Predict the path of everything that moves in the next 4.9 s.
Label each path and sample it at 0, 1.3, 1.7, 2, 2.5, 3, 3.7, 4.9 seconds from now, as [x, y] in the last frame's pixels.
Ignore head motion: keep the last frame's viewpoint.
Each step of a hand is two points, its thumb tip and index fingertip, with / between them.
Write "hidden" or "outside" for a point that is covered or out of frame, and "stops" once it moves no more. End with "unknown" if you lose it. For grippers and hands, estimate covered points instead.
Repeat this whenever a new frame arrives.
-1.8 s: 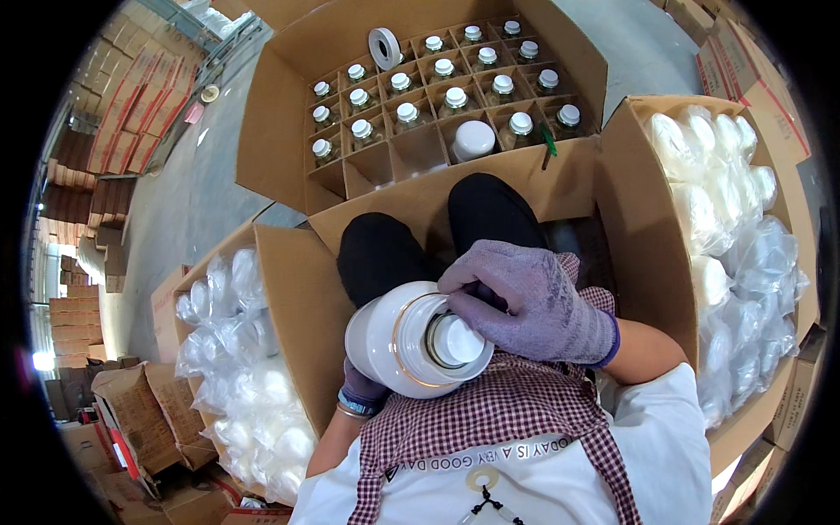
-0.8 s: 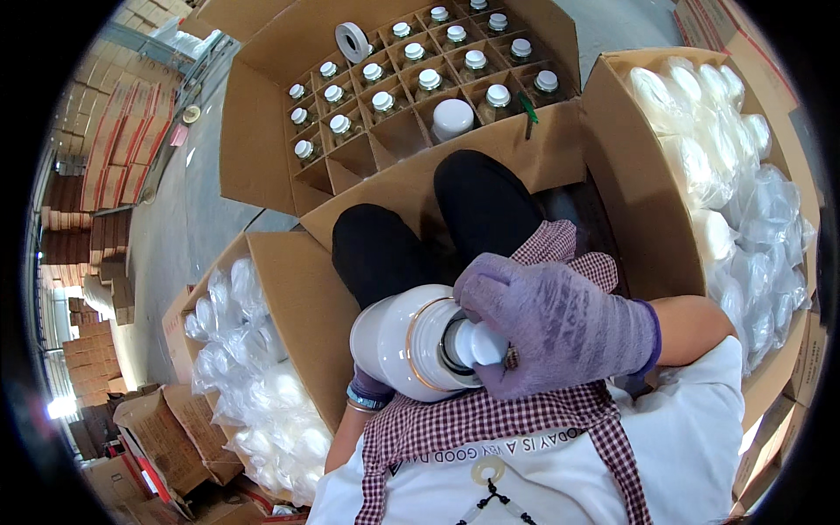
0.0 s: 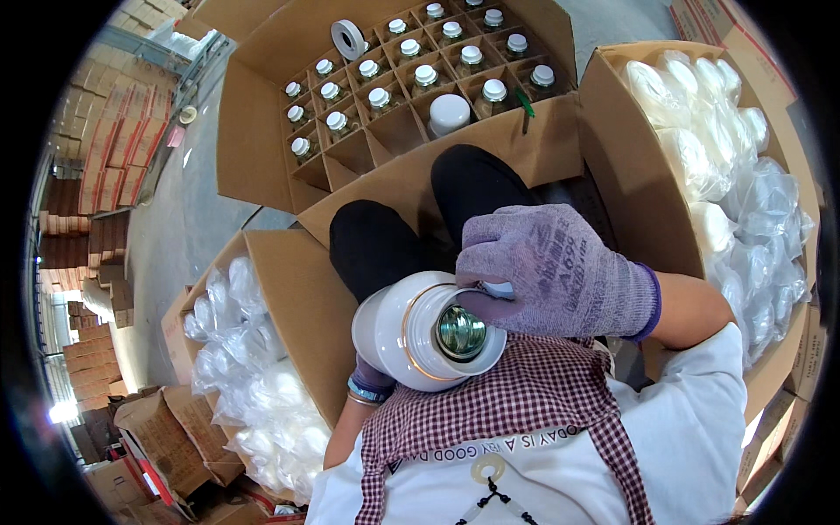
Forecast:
right hand: [470, 306]/[476, 278] [497, 410]/[498, 323] [476, 381]/[484, 322] [475, 337]/[481, 317] [475, 336]/[476, 315] [495, 348]/[485, 323] [484, 346]/[483, 314] [472, 400]/[486, 319]

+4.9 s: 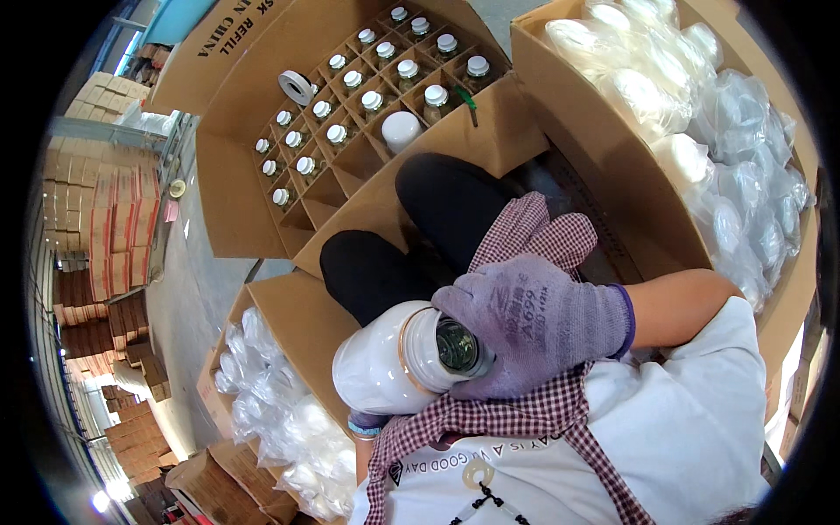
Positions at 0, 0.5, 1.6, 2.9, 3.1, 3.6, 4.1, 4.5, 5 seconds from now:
white flask shell with handle and gold band: [398, 356] [393, 349] [375, 214] [383, 204] [382, 203] [384, 206] [394, 213] [399, 215] [403, 214]
silver glass flask liner: hidden [420, 341] [423, 289] [433, 294] stops
small white liner cap: hidden hidden [425, 183] [447, 102] [434, 116] [402, 156] hidden hidden hidden
white sealing ring: hidden hidden hidden [435, 129] [434, 98] [418, 103] stops
right hand: [462, 392]/[459, 313] [436, 397]/[407, 294] [397, 245]/[346, 158] [415, 122]/[432, 116] [433, 99]/[450, 93] [383, 168]/[377, 152] [399, 180]/[390, 161] [410, 185]/[397, 165] [413, 178]/[407, 168]

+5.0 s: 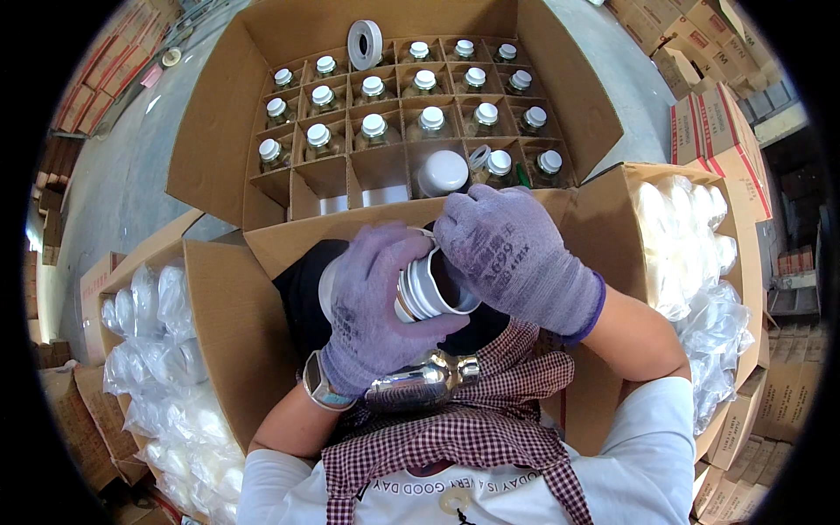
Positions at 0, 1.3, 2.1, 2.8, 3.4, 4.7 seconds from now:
white flask shell with handle and gold band: [420, 280] [414, 270] [416, 279] [393, 280] stops
small white liner cap: hidden [497, 128] [512, 144] stops
left hand: [454, 317]/[431, 243] [441, 305]/[417, 238] [421, 345]/[395, 273] [399, 408]/[383, 412] [408, 420]/[396, 421] [377, 405]/[376, 386]
right hand: [458, 255]/[458, 240] [486, 133]/[495, 113] [534, 259]/[530, 220] [445, 449]/[438, 430] [410, 403]/[412, 390] [485, 442]/[485, 416]

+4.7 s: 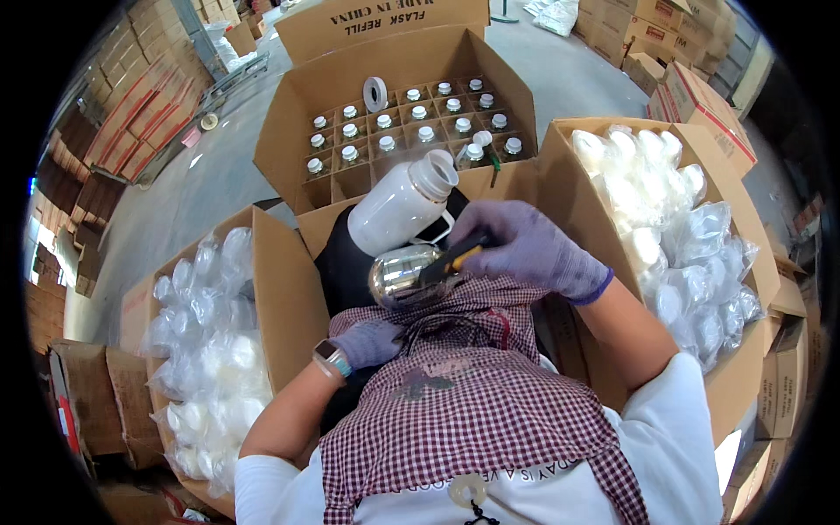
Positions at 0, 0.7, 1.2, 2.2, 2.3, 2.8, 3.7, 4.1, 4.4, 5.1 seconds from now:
white flask shell with handle and gold band: [402, 205] [425, 205] [428, 216] [433, 221] stops
black and yellow utility knife: [454, 257] [481, 216] [488, 210] [472, 206] [472, 205] [463, 196] [467, 204] [469, 209] [470, 214] hidden
left hand: [399, 348]/[400, 337] [432, 227]/[422, 157] [456, 230]/[441, 182] [457, 234]/[447, 184] stops
right hand: [465, 267]/[462, 249] [503, 217]/[485, 208] [492, 214]/[497, 213] [484, 219]/[475, 194] [484, 218]/[474, 192] [477, 200]/[471, 192] [483, 213]/[480, 197] [479, 211]/[473, 200] [488, 212]/[480, 203] [463, 190]/[456, 185]

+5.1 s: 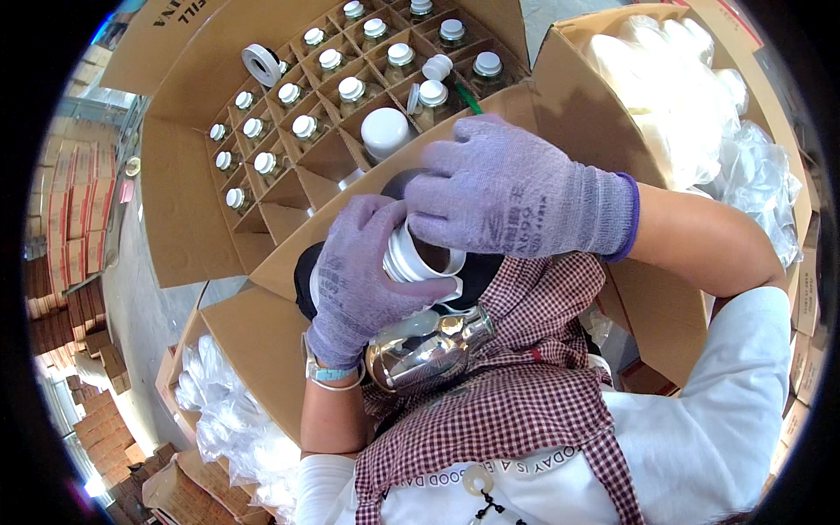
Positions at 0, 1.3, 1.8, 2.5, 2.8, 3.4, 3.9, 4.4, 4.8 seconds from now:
right hand: [440, 220]/[428, 217] [438, 244]/[449, 213] [458, 239]/[455, 200] [466, 214]/[451, 190] [469, 221]/[458, 196] [473, 224]/[453, 213] [471, 214]/[461, 188] [456, 208]/[451, 193] [470, 222]/[460, 195]

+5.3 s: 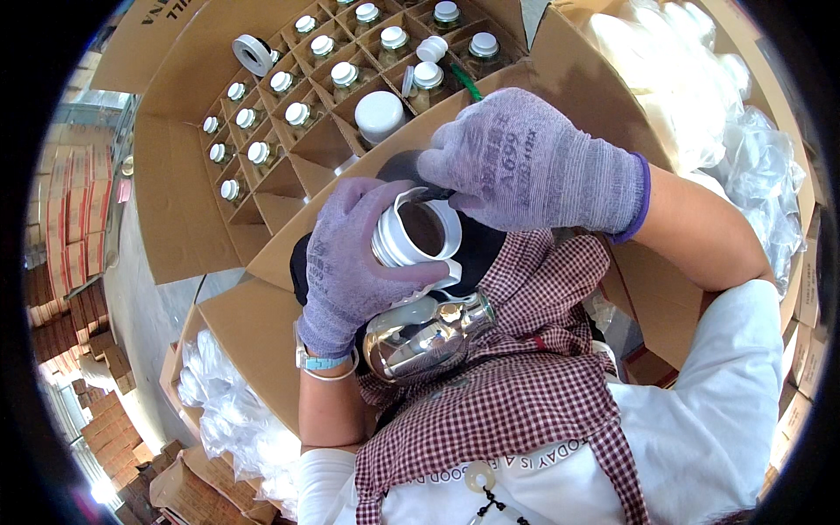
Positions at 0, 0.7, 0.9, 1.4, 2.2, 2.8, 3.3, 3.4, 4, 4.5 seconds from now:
white flask shell with handle and gold band: [395, 236] [395, 235] [396, 235] [395, 235] [396, 233] [396, 234] [390, 224] [382, 238] [357, 285] [357, 285]
black and yellow utility knife: [438, 193] [447, 197] [460, 201] [435, 183] [436, 190] [435, 190] [546, 243] [555, 259] [454, 433] hidden
left hand: [438, 272]/[404, 193] [440, 272]/[407, 192] [439, 271]/[404, 192] [440, 273]/[404, 190] [439, 270]/[404, 190] [439, 270]/[406, 189] [429, 256]/[370, 170] [421, 268]/[340, 192] [435, 361]/[421, 348] [450, 395]/[440, 381]
right hand: [455, 194]/[448, 177] [467, 199]/[455, 171] [477, 204]/[457, 175] [449, 196]/[450, 172] [447, 200]/[439, 176] [449, 197]/[445, 177] [535, 224]/[520, 221] [548, 250]/[527, 247] [472, 434]/[442, 433] [452, 321]/[458, 300]

